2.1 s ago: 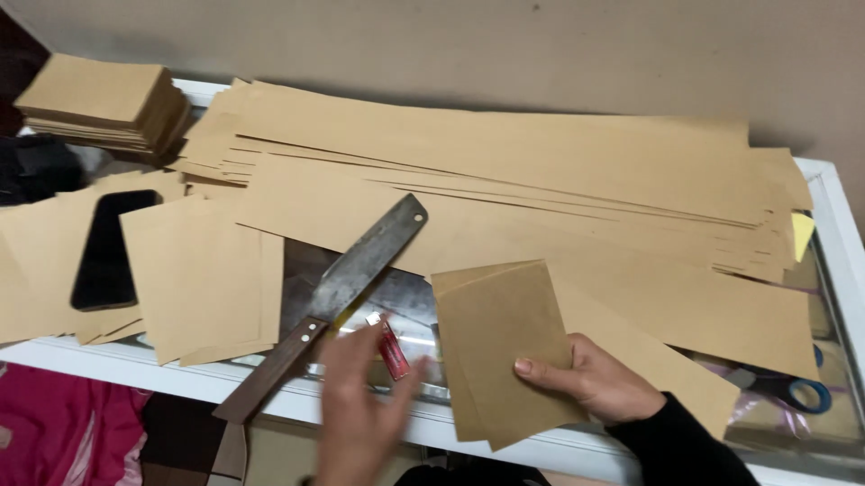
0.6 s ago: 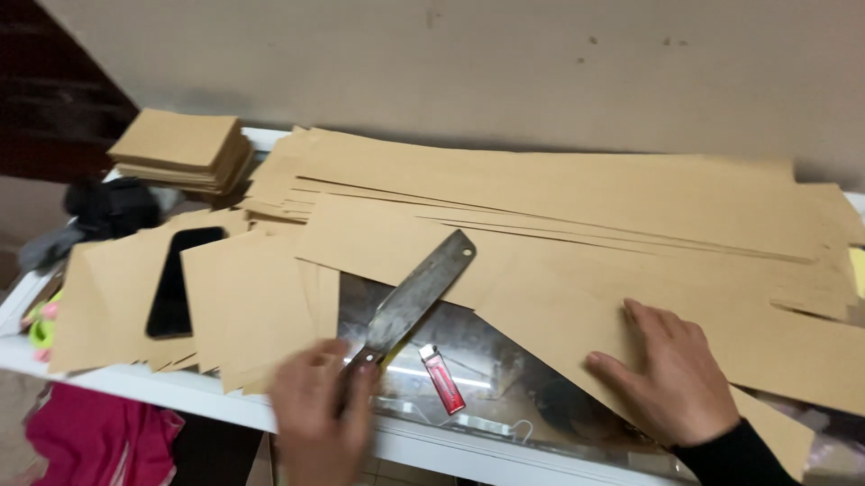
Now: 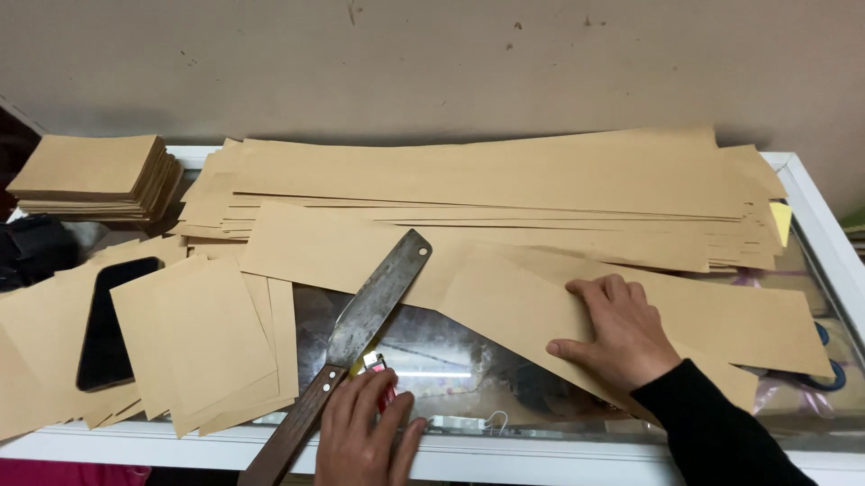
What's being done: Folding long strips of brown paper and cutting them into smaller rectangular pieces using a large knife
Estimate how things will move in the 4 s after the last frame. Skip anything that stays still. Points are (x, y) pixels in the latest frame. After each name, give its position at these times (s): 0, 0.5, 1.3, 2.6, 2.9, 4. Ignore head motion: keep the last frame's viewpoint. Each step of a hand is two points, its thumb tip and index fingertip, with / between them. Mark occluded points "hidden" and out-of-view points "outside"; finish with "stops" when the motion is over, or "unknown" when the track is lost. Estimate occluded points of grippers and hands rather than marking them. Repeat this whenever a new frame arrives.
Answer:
shorter brown paper strip: (581, 331) (583, 328) (589, 336) (458, 342) (411, 324) (524, 359)
left hand: (424, 418)/(411, 401) (481, 426)/(466, 403) (482, 430)/(467, 406) (370, 348)/(381, 351) (330, 344)/(320, 308) (550, 409)/(556, 357)
right hand: (549, 347)/(573, 286) (527, 346)/(557, 280) (537, 332)/(555, 284) (594, 360)/(602, 355) (560, 372)/(556, 276) (587, 355)/(587, 369)

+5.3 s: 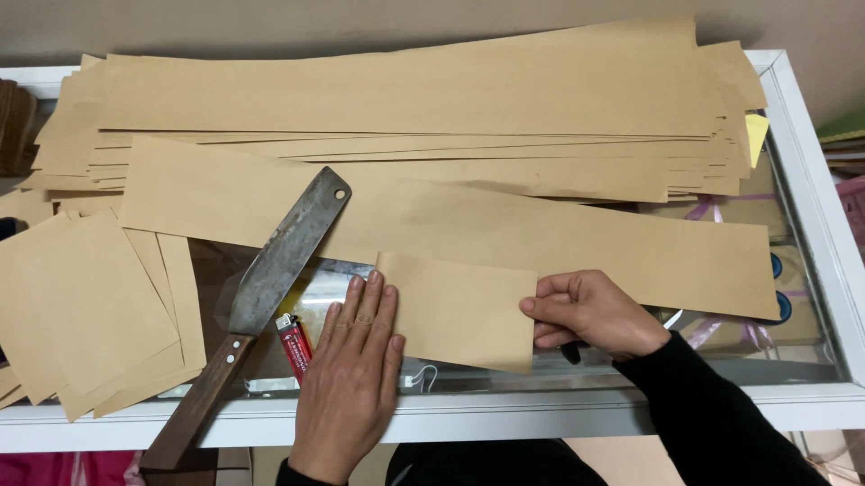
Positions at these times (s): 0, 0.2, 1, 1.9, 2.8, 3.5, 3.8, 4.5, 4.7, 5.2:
shorter brown paper strip: (454, 311) (454, 311) (455, 314) (455, 313) (456, 310) (476, 305) stops
red lighter: (295, 347) (295, 347) (295, 347) (295, 347) (295, 347) (333, 339) (370, 324) (371, 265) (375, 295) (369, 391)
left hand: (399, 342)/(392, 284) (400, 342)/(393, 285) (399, 343)/(393, 288) (397, 344)/(391, 287) (455, 360)/(425, 307) (345, 344)/(337, 334) (380, 331)/(385, 306) (387, 267)/(384, 257) (389, 295)/(391, 289) (389, 373)/(393, 363)
right hand: (522, 304)/(539, 315) (522, 304)/(538, 316) (522, 305)/(540, 319) (522, 306)/(544, 315) (450, 336)/(449, 305) (416, 369)/(416, 313) (411, 377)/(415, 315) (414, 376)/(415, 315) (413, 377)/(417, 318) (417, 369)/(416, 318)

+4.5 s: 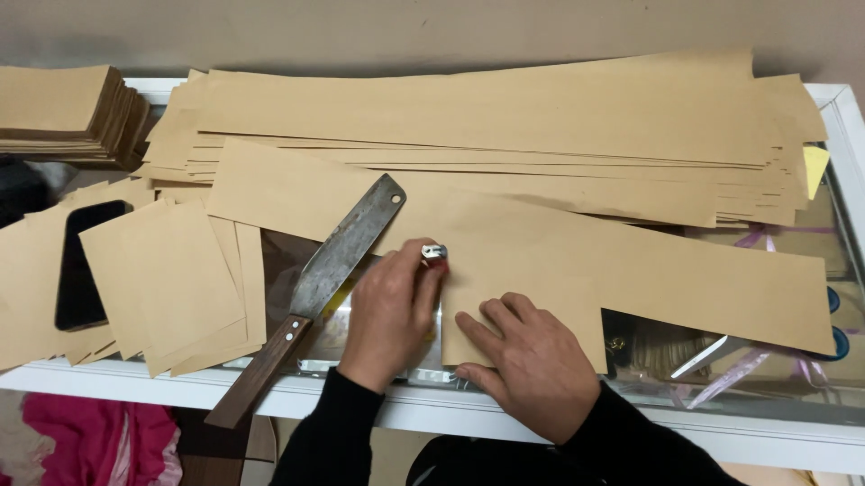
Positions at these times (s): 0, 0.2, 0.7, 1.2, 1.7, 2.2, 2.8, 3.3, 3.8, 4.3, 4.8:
shorter brown paper strip: (522, 308) (522, 313) (520, 312) (505, 318) (506, 337) (514, 365) (561, 311) (601, 296) (597, 307) (556, 328) (557, 333)
large knife with wooden handle: (309, 297) (309, 297) (309, 297) (309, 297) (309, 297) (309, 297) (309, 303) (367, 338) (374, 348) (429, 331) (437, 325)
red lighter: (432, 259) (436, 285) (429, 364) (382, 358) (361, 379) stops
left hand: (440, 267)/(437, 259) (439, 293)/(441, 288) (434, 365)/(438, 357) (400, 349)/(372, 295) (432, 354)/(397, 296) (431, 340)/(439, 340) (314, 338)/(278, 312) (363, 374)/(336, 345) (371, 382)/(345, 355) (428, 366)/(396, 336) (432, 355)/(401, 331)
right hand: (454, 373)/(460, 316) (454, 374)/(461, 319) (458, 367)/(461, 319) (505, 338)/(508, 260) (512, 315)/(522, 318) (523, 368)/(518, 373) (572, 314)/(561, 325) (615, 301)/(600, 305) (609, 310)/(597, 317) (565, 339)/(549, 339) (565, 341)/(551, 346)

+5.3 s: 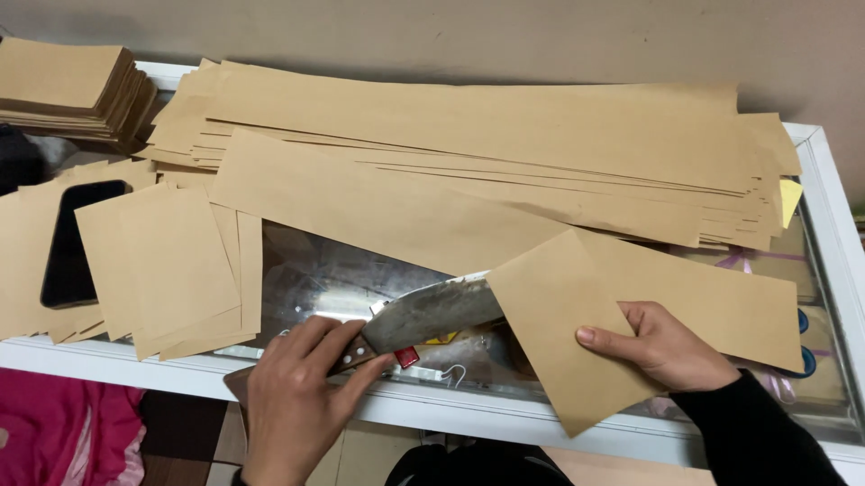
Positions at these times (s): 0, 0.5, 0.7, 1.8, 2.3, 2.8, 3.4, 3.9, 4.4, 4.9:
shorter brown paper strip: (573, 329) (543, 339) (557, 337) (563, 350) (539, 362) (548, 370) (543, 354) (480, 315) (196, 274) (148, 282)
large knife with wooden handle: (395, 328) (441, 318) (418, 320) (395, 320) (443, 313) (416, 321) (322, 290) stops
left hand: (390, 357)/(363, 325) (437, 344)/(408, 314) (418, 353)/(391, 315) (390, 354)/(364, 313) (445, 345)/(419, 309) (411, 353)/(385, 313) (330, 314)/(293, 301) (457, 353)/(450, 365) (162, 304)/(146, 294) (286, 326)/(262, 295)
right hand: (579, 334)/(567, 341) (553, 345)/(539, 348) (567, 344)/(553, 345) (575, 352)/(584, 366) (554, 366)/(535, 364) (565, 373)/(549, 373) (552, 359)/(540, 368) (491, 323)/(475, 323) (464, 323)/(445, 332) (488, 280)/(484, 265)

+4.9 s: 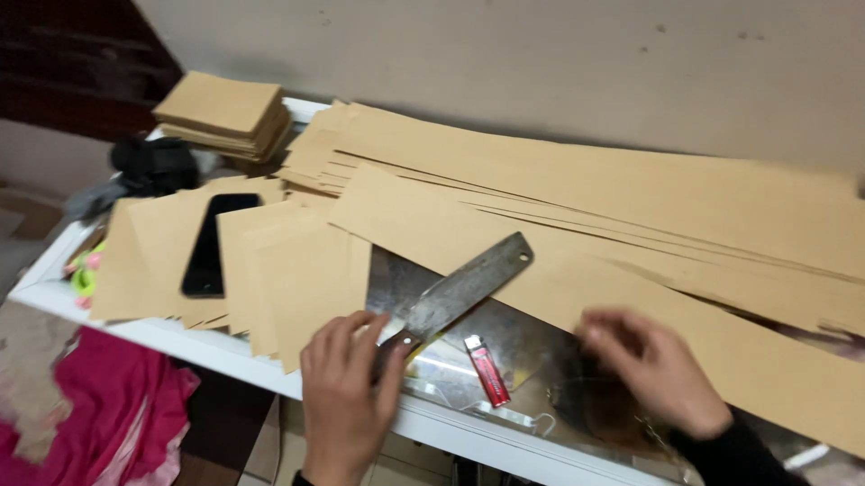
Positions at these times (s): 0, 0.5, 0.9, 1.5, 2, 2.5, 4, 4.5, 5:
long brown paper strip: (608, 297) (617, 300) (598, 279) (575, 305) (627, 361) (574, 319) (674, 346) (673, 346) (645, 338)
large knife with wooden handle: (424, 320) (394, 314) (338, 307) (389, 302) stops
left hand: (403, 350)/(387, 317) (391, 356)/(374, 312) (340, 347)/(321, 312) (462, 330)/(451, 290) (490, 297)/(498, 226) (355, 252)/(349, 261) (597, 388)/(638, 357) (624, 411)/(641, 364) (689, 448)/(694, 386)
right hand: (590, 336)/(582, 320) (580, 301)/(604, 252) (625, 264)/(632, 270) (611, 297)/(598, 303) (621, 371)/(616, 393) (829, 351)/(684, 390) (768, 397)/(799, 436) (745, 408)/(768, 440) (730, 409)/(734, 433)

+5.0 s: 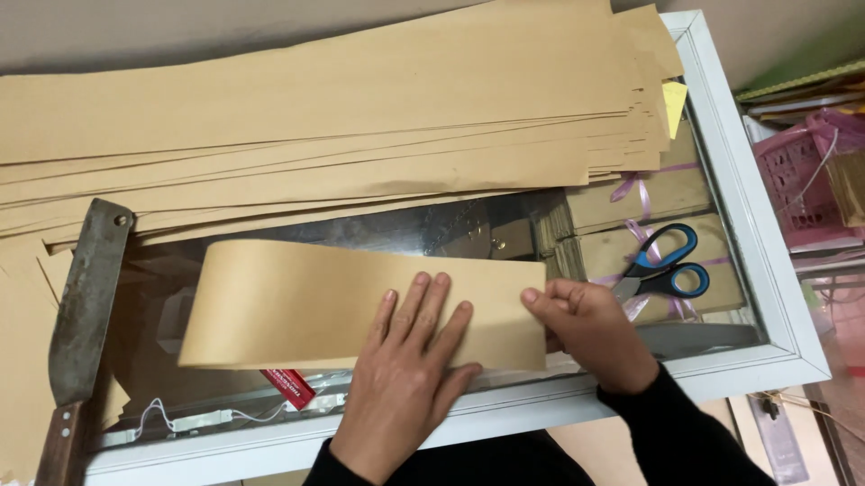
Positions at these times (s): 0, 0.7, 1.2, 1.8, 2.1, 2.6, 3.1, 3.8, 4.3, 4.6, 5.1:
long brown paper strip: (365, 308) (357, 326) (357, 321) (355, 315) (355, 316) (356, 320) (356, 322) (355, 321) (354, 319) (354, 318) (471, 293)
left hand: (479, 367)/(470, 305) (476, 365)/(454, 319) (471, 367)/(457, 317) (463, 361)/(447, 306) (462, 361)/(445, 309) (464, 362)/(446, 312) (465, 363)/(447, 315) (465, 366)/(446, 316) (464, 367)/(445, 316) (461, 367)/(443, 316) (490, 348)/(473, 286)
right hand: (526, 295)/(532, 317) (520, 304)/(521, 312) (520, 307)/(519, 314) (521, 308)/(520, 315) (520, 309)/(519, 317) (520, 306)/(522, 314) (520, 306)/(521, 313) (520, 308)/(522, 312) (520, 307)/(522, 312) (518, 307)/(519, 310) (613, 267)/(622, 278)

